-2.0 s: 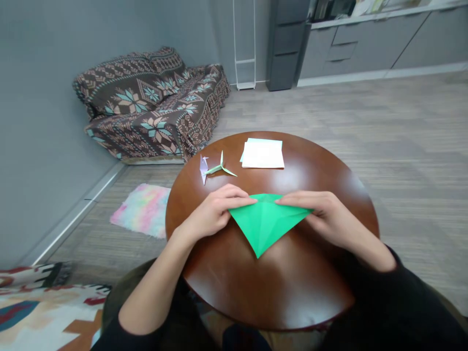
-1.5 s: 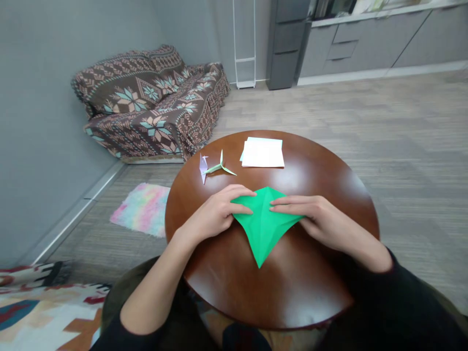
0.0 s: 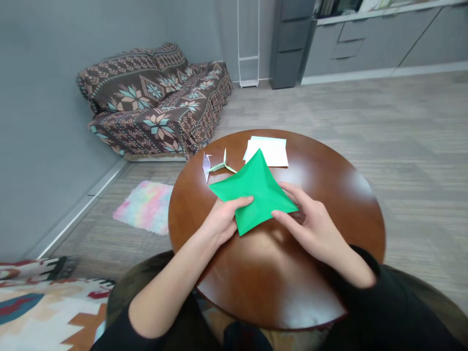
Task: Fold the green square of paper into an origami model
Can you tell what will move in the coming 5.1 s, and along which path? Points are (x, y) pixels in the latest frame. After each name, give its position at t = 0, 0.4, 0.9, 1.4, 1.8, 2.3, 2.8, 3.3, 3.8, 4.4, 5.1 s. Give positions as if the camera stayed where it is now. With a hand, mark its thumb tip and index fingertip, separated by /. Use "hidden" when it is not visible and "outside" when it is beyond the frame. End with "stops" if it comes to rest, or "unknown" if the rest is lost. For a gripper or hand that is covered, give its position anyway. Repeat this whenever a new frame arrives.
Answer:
green origami paper: (256, 192) (251, 191) (264, 201) (267, 204) (268, 208) (274, 231) (266, 192) (267, 193) (272, 192) (269, 194) (268, 195)
left hand: (257, 196)/(252, 183) (254, 193)/(246, 184) (268, 219)/(275, 196) (269, 217)/(266, 181) (267, 213)/(269, 182) (274, 211)/(281, 206) (248, 190)/(252, 185) (244, 188)/(228, 169) (253, 196)/(252, 191) (252, 194)/(251, 191) (249, 192)/(245, 192)
right hand: (275, 211)/(273, 186) (268, 225)/(265, 187) (273, 213)/(270, 195) (278, 212)/(271, 201) (276, 213)/(269, 193) (274, 216)/(264, 197) (289, 198)/(297, 173) (303, 185)/(319, 185) (295, 196)/(296, 190) (290, 200)/(291, 191) (296, 194)/(298, 194)

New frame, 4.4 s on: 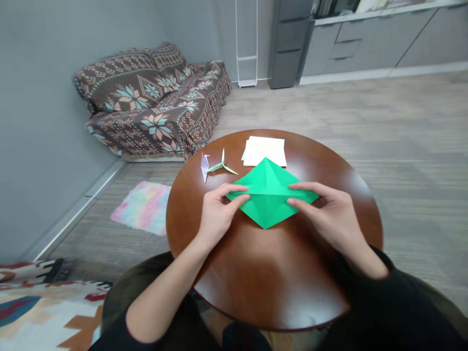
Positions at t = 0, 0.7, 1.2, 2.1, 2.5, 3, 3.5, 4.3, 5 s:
green origami paper: (267, 194) (266, 195) (273, 197) (260, 194) (258, 195) (262, 197) (269, 239) (262, 237) (274, 241)
left hand: (250, 195)/(249, 191) (247, 193)/(243, 192) (240, 186)/(244, 176) (250, 196)/(251, 185) (251, 193)/(248, 183) (229, 178)/(242, 183) (247, 198)/(251, 197) (246, 196)/(249, 194) (258, 210)/(256, 202)
right hand: (288, 200)/(289, 191) (294, 194)/(296, 195) (304, 189)/(302, 187) (271, 220)/(276, 179) (271, 218)/(274, 185) (296, 198)/(290, 194) (295, 212)/(293, 214) (291, 214)/(286, 213) (289, 212)/(282, 203)

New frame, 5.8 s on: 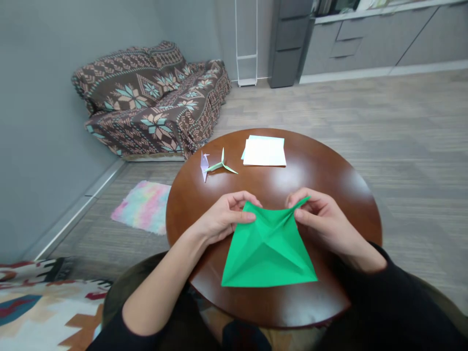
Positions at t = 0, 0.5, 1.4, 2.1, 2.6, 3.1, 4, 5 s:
green origami paper: (268, 246) (268, 209) (267, 206) (254, 222) (262, 218) (263, 218) (262, 215) (265, 204)
left hand: (257, 220)/(256, 206) (251, 198)/(241, 187) (254, 204)/(254, 184) (263, 206)/(262, 198) (265, 221)/(266, 197) (267, 220)/(267, 202) (261, 214)/(263, 199) (256, 208)/(256, 190)
right hand: (289, 214)/(289, 211) (283, 213)/(270, 196) (278, 210)/(280, 199) (261, 227)/(261, 211) (267, 218)/(266, 205) (271, 215)/(267, 208) (273, 217)/(266, 203) (284, 211)/(276, 197)

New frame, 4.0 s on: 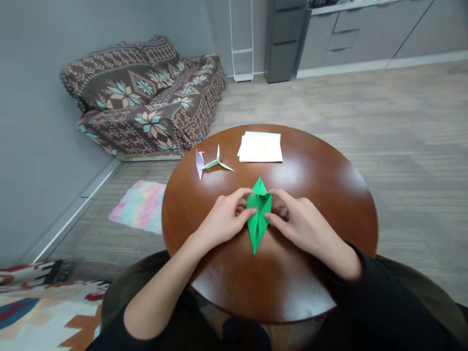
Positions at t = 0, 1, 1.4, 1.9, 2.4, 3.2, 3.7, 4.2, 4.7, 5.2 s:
green origami paper: (258, 213) (261, 201) (259, 201) (258, 201) (258, 200) (261, 206) (260, 206) (258, 214) stops
left hand: (257, 211)/(259, 196) (251, 206)/(252, 187) (250, 206)/(251, 187) (251, 205)/(251, 187) (251, 200)/(249, 186) (257, 213)/(263, 197) (253, 203)/(260, 198) (262, 202)/(266, 202) (266, 205)/(265, 199) (269, 209)/(268, 198)
right hand: (269, 214)/(262, 200) (280, 208)/(272, 194) (276, 210)/(271, 198) (274, 210)/(271, 198) (276, 209)/(267, 195) (273, 211)/(266, 197) (271, 207)/(266, 194) (267, 210)/(264, 196) (267, 209)/(262, 196) (271, 208)/(276, 212)

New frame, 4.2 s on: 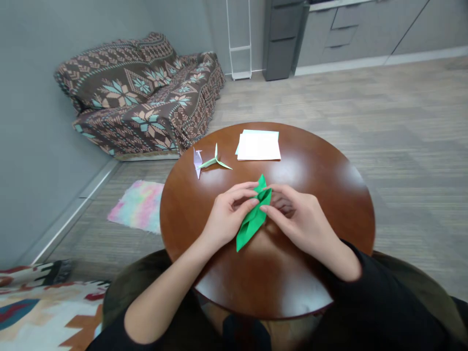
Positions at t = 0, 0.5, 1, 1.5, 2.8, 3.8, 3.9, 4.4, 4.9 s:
green origami paper: (256, 213) (258, 216) (259, 214) (258, 221) (257, 222) (252, 223) (251, 223) (266, 219) (263, 220)
left hand: (259, 200)/(264, 200) (263, 203)/(263, 197) (267, 207)/(266, 196) (269, 210)/(276, 208) (262, 206)/(267, 193) (249, 198)/(259, 195) (249, 197)/(257, 197) (256, 202)/(259, 185) (266, 209)/(257, 191)
right hand: (264, 208)/(262, 195) (265, 207)/(259, 194) (268, 206)/(274, 210) (269, 211)/(270, 221) (267, 206)/(268, 209) (264, 209)/(262, 212) (264, 209)/(262, 213) (276, 199)/(275, 202) (265, 211)/(268, 208)

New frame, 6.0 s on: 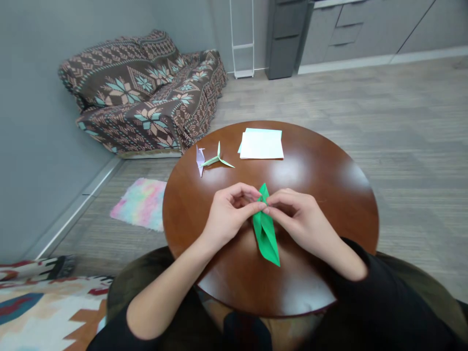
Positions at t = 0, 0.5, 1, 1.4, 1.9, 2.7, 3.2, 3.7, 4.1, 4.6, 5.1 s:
green origami paper: (265, 223) (257, 220) (263, 202) (259, 196) (269, 194) (276, 205) (276, 204) (275, 201) (268, 197) (269, 191) (256, 205)
left hand: (269, 207)/(260, 200) (264, 206)/(270, 199) (251, 187)/(249, 172) (252, 189)/(259, 173) (255, 191)/(261, 187) (269, 204)/(272, 201) (269, 204)/(274, 201) (270, 209)/(272, 193) (259, 196)/(264, 189) (265, 204)/(256, 180) (263, 206)/(248, 171)
right hand: (265, 209)/(263, 212) (266, 207)/(263, 206) (285, 191)/(286, 196) (283, 195)/(282, 199) (278, 200)/(271, 193) (272, 207)/(264, 209) (273, 204)/(269, 205) (288, 198)/(281, 183) (281, 201)/(273, 196) (275, 199)/(281, 185) (264, 217)/(261, 205)

